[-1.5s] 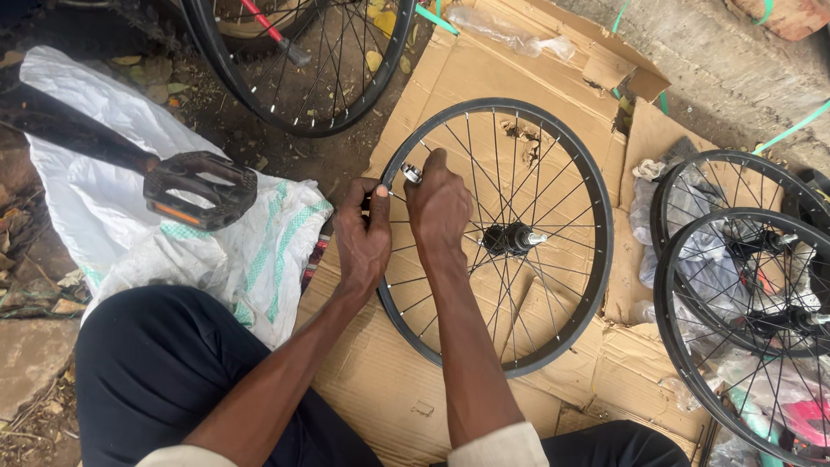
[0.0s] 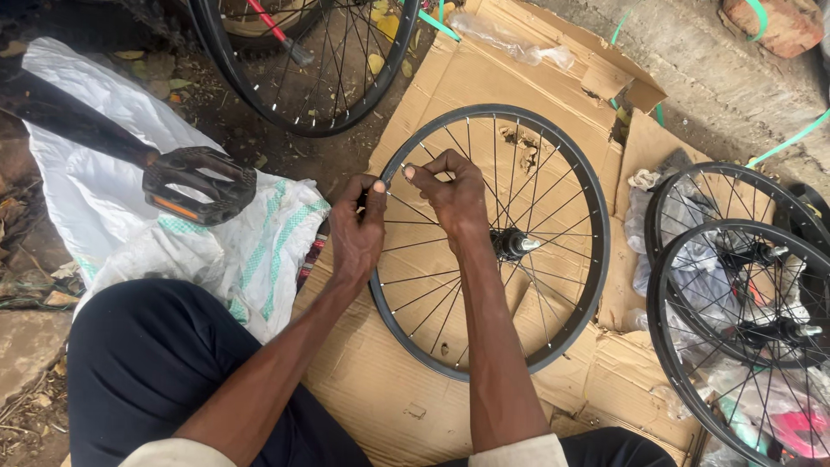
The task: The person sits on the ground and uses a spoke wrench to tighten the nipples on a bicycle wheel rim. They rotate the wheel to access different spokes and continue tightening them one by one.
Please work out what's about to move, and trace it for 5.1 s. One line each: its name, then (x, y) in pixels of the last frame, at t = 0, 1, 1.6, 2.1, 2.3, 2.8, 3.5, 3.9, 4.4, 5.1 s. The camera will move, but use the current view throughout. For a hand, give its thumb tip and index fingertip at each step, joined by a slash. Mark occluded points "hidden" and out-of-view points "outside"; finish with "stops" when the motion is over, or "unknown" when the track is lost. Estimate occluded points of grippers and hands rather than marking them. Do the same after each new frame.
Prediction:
round silver spoke wrench: (407, 170) (388, 226) (379, 203) (388, 200) (389, 196) (404, 185) stops
left hand: (382, 183)/(383, 195) (375, 173)/(388, 165) unknown
right hand: (407, 169)/(423, 181) (388, 237)/(387, 217) (372, 218)/(387, 201) (376, 218)/(392, 196) (387, 201)/(400, 199) (395, 195)/(405, 186) (396, 191)/(405, 182) (397, 195)/(410, 184) (399, 194)/(411, 178) (397, 193)/(406, 185)

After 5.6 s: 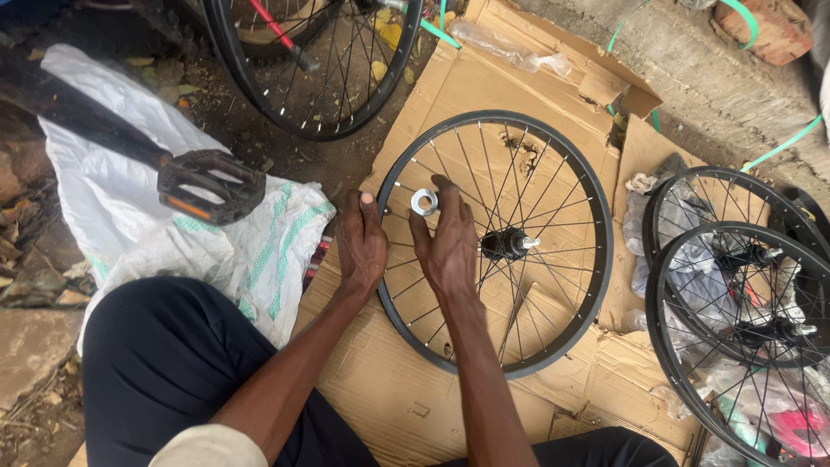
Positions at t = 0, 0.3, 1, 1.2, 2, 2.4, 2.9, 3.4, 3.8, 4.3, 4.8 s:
round silver spoke wrench: (424, 202) (396, 212) (411, 187) stops
left hand: (366, 192)/(373, 212) (370, 193)/(374, 209) (384, 193)/(394, 181) stops
right hand: (414, 211)/(430, 191) (398, 228)/(401, 195) (405, 193)/(419, 190) (402, 193)/(418, 191) (400, 206)/(419, 191) (401, 206)/(417, 192) (397, 199)/(417, 183) (402, 199)/(427, 186) (400, 195)/(428, 188) (400, 194)/(415, 191) (403, 199)/(419, 190)

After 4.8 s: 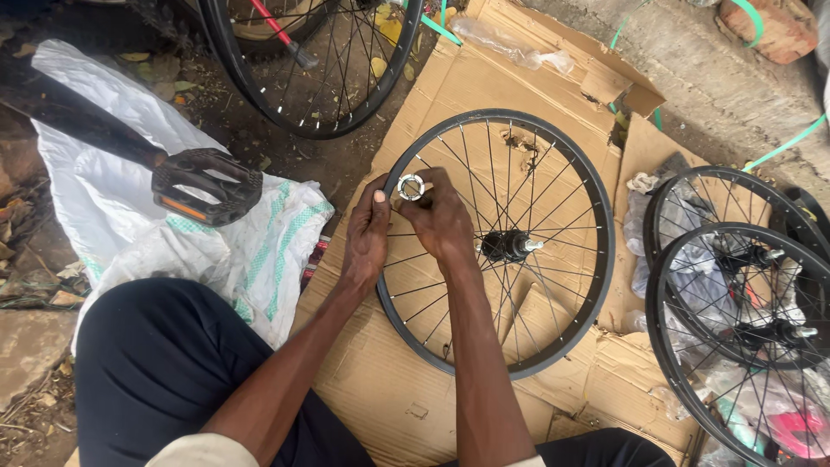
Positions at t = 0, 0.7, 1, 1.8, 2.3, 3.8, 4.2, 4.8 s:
right hand: (402, 198)/(419, 189) (409, 192)/(418, 181) (409, 181)/(414, 189) (401, 197)/(420, 185) (401, 196)/(417, 182) (400, 196)/(411, 179) (406, 194)/(420, 193) (398, 194)/(414, 182)

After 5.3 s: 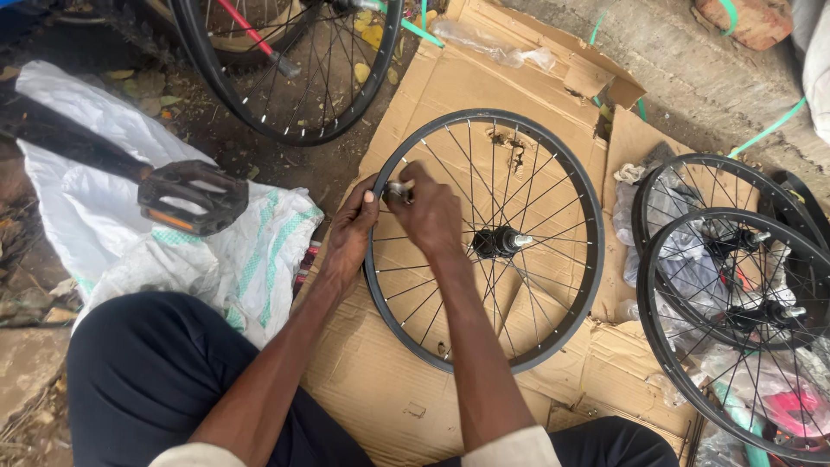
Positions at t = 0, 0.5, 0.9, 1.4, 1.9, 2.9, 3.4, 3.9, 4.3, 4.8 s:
round silver spoke wrench: (397, 191) (393, 188) (400, 191) (389, 207) stops
right hand: (389, 199)/(403, 190) (390, 200)/(400, 201) (392, 195)/(411, 180) (397, 221)/(394, 198) (387, 221)/(406, 204) (385, 231)/(403, 210) (379, 229)/(395, 204) (388, 221)/(403, 201) (386, 217)/(407, 204) (388, 223)/(395, 220)

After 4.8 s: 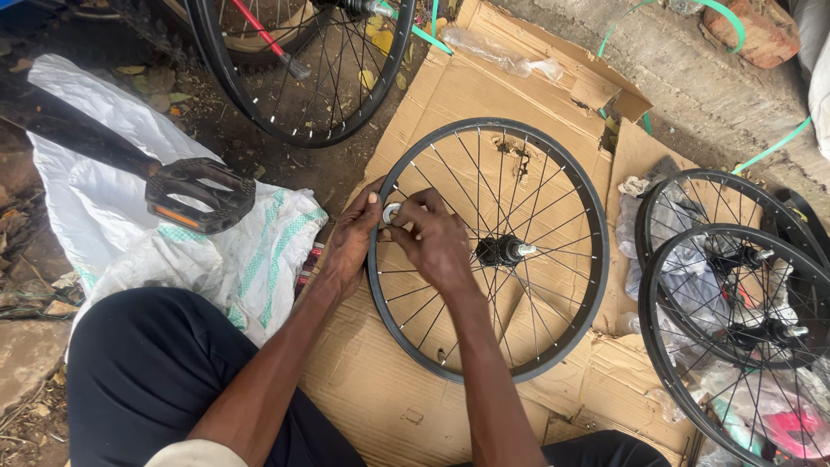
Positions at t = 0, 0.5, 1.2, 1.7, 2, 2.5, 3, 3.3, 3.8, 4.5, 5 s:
round silver spoke wrench: (392, 214) (418, 179) (402, 195) (403, 197) (402, 201) (398, 200) (400, 199) (397, 201) (398, 199) stops
right hand: (391, 227)/(398, 224) (410, 193)/(424, 163) (402, 209)/(402, 183) (395, 209)/(409, 199) (395, 208)/(405, 199) (394, 215)/(404, 200) (387, 212)/(400, 195) (389, 211)/(401, 199) (388, 211)/(404, 194) (390, 210)/(405, 194) (398, 209)/(407, 195)

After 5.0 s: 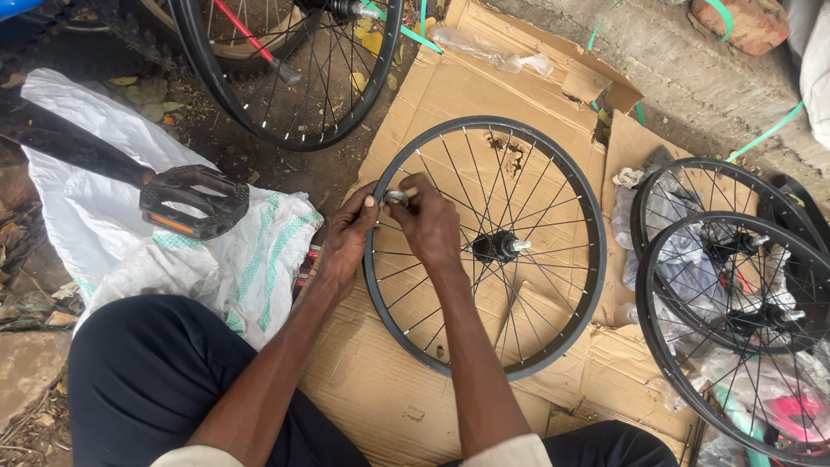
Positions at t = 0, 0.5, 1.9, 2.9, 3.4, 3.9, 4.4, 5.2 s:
round silver spoke wrench: (397, 196) (396, 197) (388, 222) (388, 223) (387, 223) (386, 222) (399, 187) (398, 188)
right hand: (394, 209)/(403, 195) (387, 213)/(402, 203) (379, 237)/(396, 226) (385, 232)/(405, 216) (382, 231)/(398, 218) (383, 235)/(405, 211) (396, 193)/(413, 193) (393, 188)/(407, 197)

